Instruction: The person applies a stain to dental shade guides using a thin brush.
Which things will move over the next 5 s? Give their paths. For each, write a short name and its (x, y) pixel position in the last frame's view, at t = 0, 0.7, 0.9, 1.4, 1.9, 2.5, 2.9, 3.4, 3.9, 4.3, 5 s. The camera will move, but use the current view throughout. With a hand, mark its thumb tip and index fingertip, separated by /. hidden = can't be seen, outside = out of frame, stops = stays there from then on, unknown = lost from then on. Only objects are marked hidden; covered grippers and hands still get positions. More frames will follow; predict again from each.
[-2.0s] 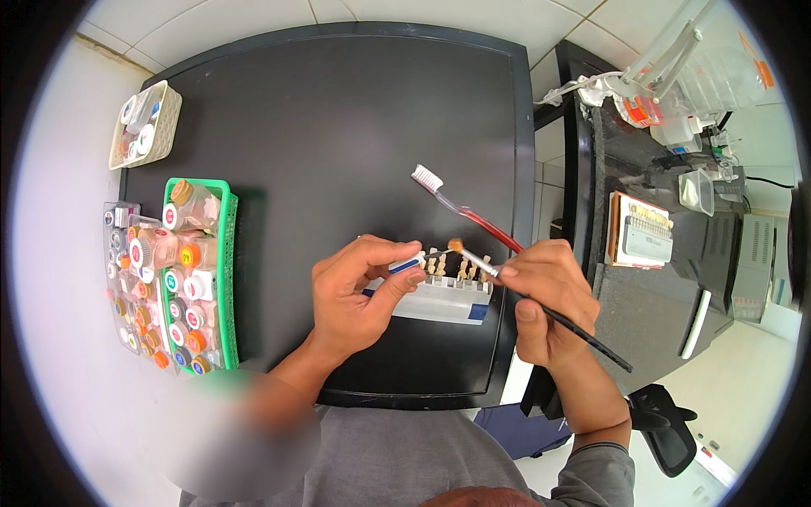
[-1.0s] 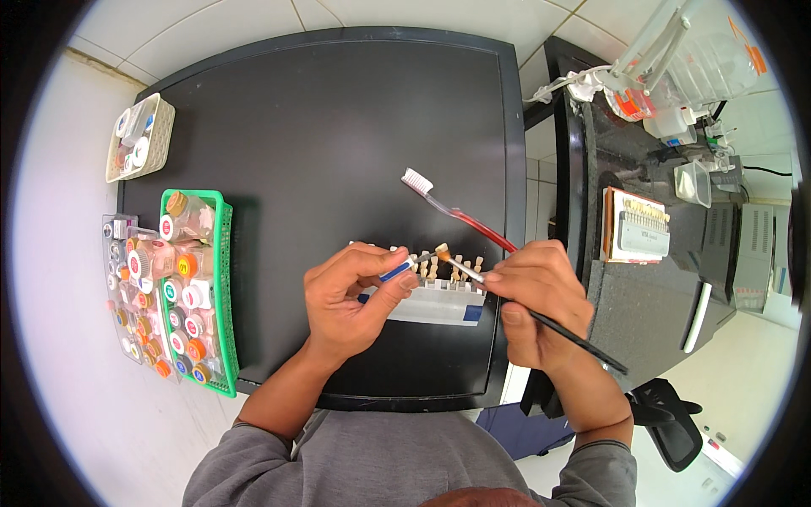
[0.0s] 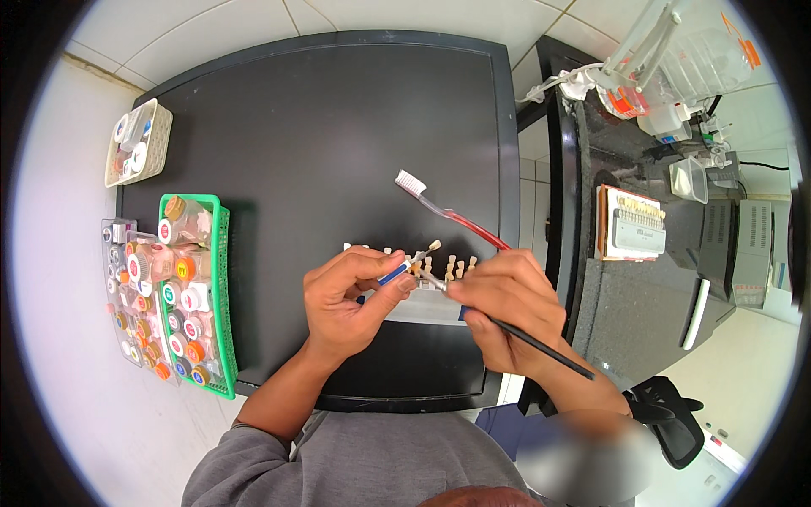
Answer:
thin black-handled brush: (504, 324) (532, 295) (525, 293) (510, 263) (497, 272) (492, 279) (493, 276) (499, 285) (470, 318) (496, 289) (491, 278)
tooth shade tab set with blue-edged handle: (404, 266) (403, 264) (403, 261) (433, 358) (440, 357) (440, 357) (439, 358) (408, 264) (426, 283) (444, 268) (440, 267)
left hand: (405, 281)/(401, 259) (405, 281)/(401, 260) (402, 279)/(398, 258) (420, 367)/(426, 345) (434, 367)/(437, 354) (436, 366)/(437, 354) (435, 366)/(437, 353) (397, 259)/(404, 251) (413, 266)/(420, 265) (428, 273)/(437, 259) (429, 272)/(435, 250)
right hand: (469, 303)/(463, 284) (489, 278)/(482, 262) (491, 275)/(484, 261) (470, 271)/(473, 276) (461, 278)/(459, 277) (458, 279)/(462, 280) (460, 277)/(463, 279) (490, 271)/(467, 244) (434, 297)/(439, 288) (465, 274)/(454, 257) (487, 263)/(463, 257)

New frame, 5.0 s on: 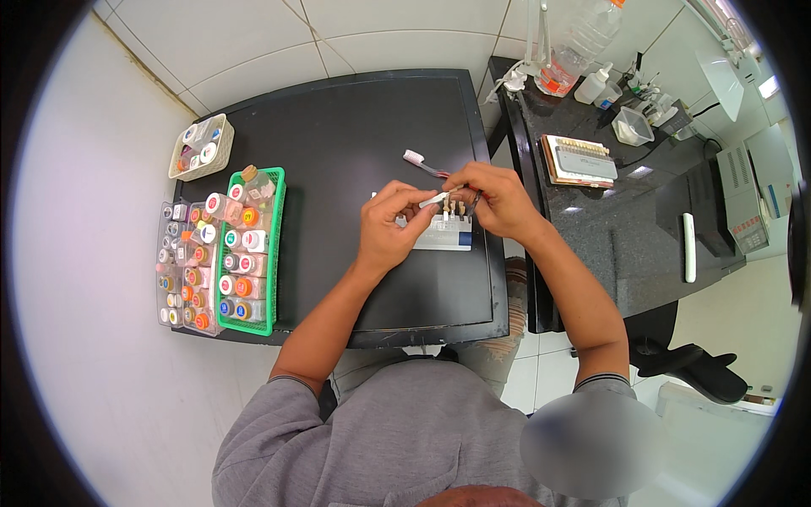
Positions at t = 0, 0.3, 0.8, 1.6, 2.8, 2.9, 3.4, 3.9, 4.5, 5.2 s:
thin black-handled brush: (475, 203) (474, 204) (474, 205) (481, 176) (467, 195) (463, 196) (471, 183) (462, 207) (473, 207) (476, 185)
tooth shade tab set with metal stems: hidden hidden hidden (453, 203) (453, 203) (453, 203) (453, 203) (453, 203) (452, 198) (438, 194)
left hand: (432, 209)/(434, 190) (431, 208)/(432, 191) (430, 209)/(432, 192) (406, 229)/(374, 167) (396, 246)/(383, 180) (396, 245)/(382, 182) (397, 245)/(380, 209) (397, 246)/(379, 211) (398, 245)/(380, 203) (396, 221)/(378, 176)
right hand: (472, 196)/(451, 185) (473, 197)/(451, 186) (462, 200)/(453, 187) (462, 180)/(465, 174) (456, 203)/(455, 194) (453, 206)/(453, 197) (464, 199)/(465, 187) (461, 223)/(460, 209) (465, 214)/(461, 204) (452, 189)/(455, 183)

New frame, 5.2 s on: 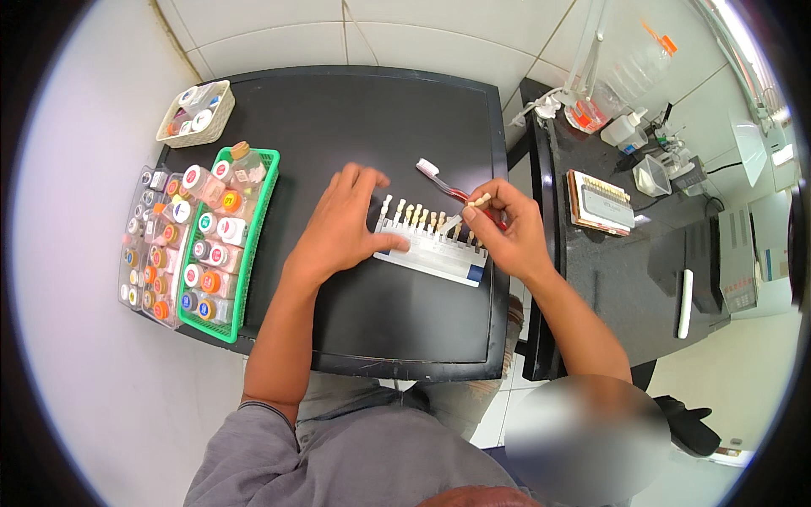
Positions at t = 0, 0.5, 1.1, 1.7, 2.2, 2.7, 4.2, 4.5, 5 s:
thin black-handled brush: (495, 212) (487, 231) (479, 259) (477, 253) (474, 255) (483, 244) (486, 247) (483, 243) (540, 219)
tooth shade tab set with metal stems: (461, 215) (441, 237) (426, 252) (432, 256) (428, 256) (428, 247) (431, 256) (429, 260) (421, 245)
left hand: (397, 236)/(387, 181) (428, 241)/(428, 228) (423, 256)/(424, 243) (431, 271)/(431, 259) (427, 261)/(428, 257) (419, 247)/(417, 245) (425, 258)/(418, 250) (431, 264)/(434, 256) (427, 254)/(437, 245)
right hand: (468, 211)/(473, 205) (448, 233)/(452, 215) (447, 250)/(449, 237) (445, 246)/(444, 223) (443, 258)/(450, 238) (441, 248)/(448, 242) (455, 247)/(465, 238) (455, 243)/(461, 231) (494, 219)/(493, 213)

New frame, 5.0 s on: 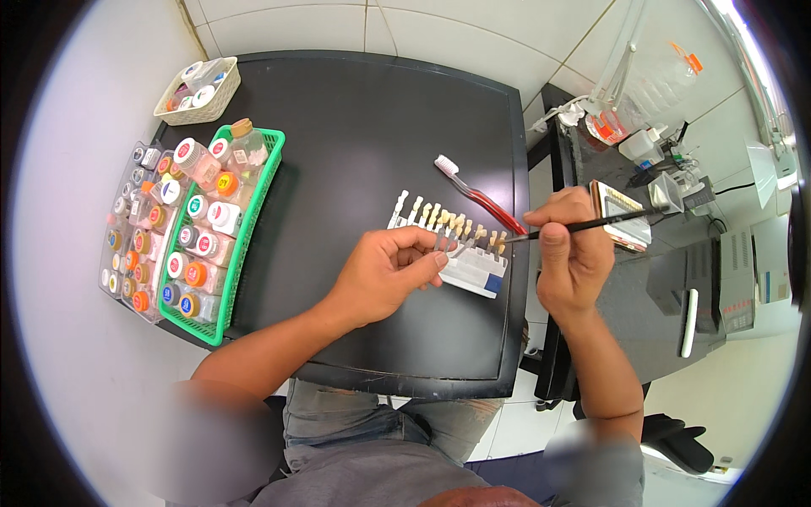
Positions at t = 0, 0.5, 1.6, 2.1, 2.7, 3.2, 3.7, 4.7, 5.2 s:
thin black-handled brush: (577, 227) (526, 258) (532, 244) (534, 241) (555, 243) (544, 259) (552, 233) (545, 235) (531, 266)
left hand: (442, 259)/(453, 250) (442, 264)/(450, 256) (444, 268)/(453, 265) (444, 269)/(455, 267) (444, 267)/(453, 263) (443, 266)/(452, 260) (442, 266)/(451, 262) (442, 268)/(451, 264) (440, 258)/(448, 251)
right hand: (529, 224)/(525, 218) (480, 257)/(483, 247) (495, 234)/(501, 228) (496, 234)/(502, 229) (511, 230)/(514, 231) (494, 248)/(497, 249) (504, 238)/(510, 239) (509, 227)/(510, 232) (486, 256)/(493, 255)

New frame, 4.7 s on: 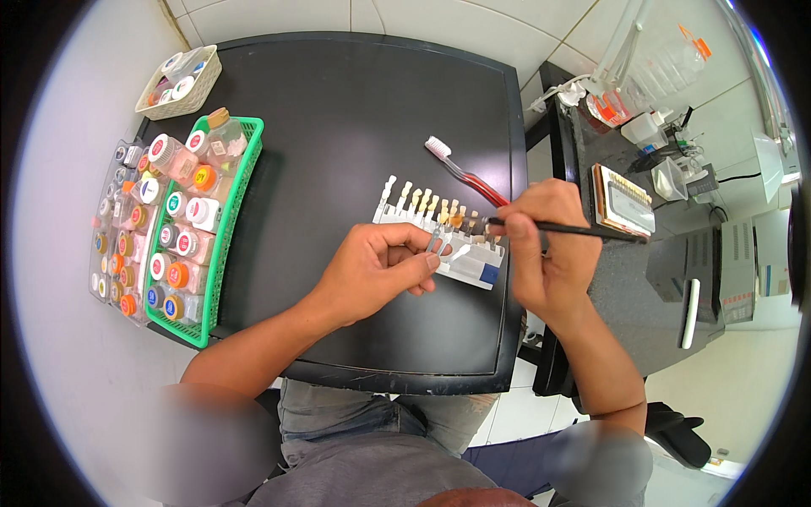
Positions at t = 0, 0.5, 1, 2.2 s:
thin black-handled brush: (547, 226) (531, 259) (575, 234) (576, 221)
tooth shade tab set with metal stems: (440, 247) (434, 237) stops
left hand: (435, 259)/(445, 254) (432, 249)/(442, 240) (430, 249)/(439, 240) (427, 242)/(438, 234)
right hand: (507, 216)/(509, 221) (482, 248)/(489, 247) (530, 220)/(532, 224) (535, 200)/(531, 187)

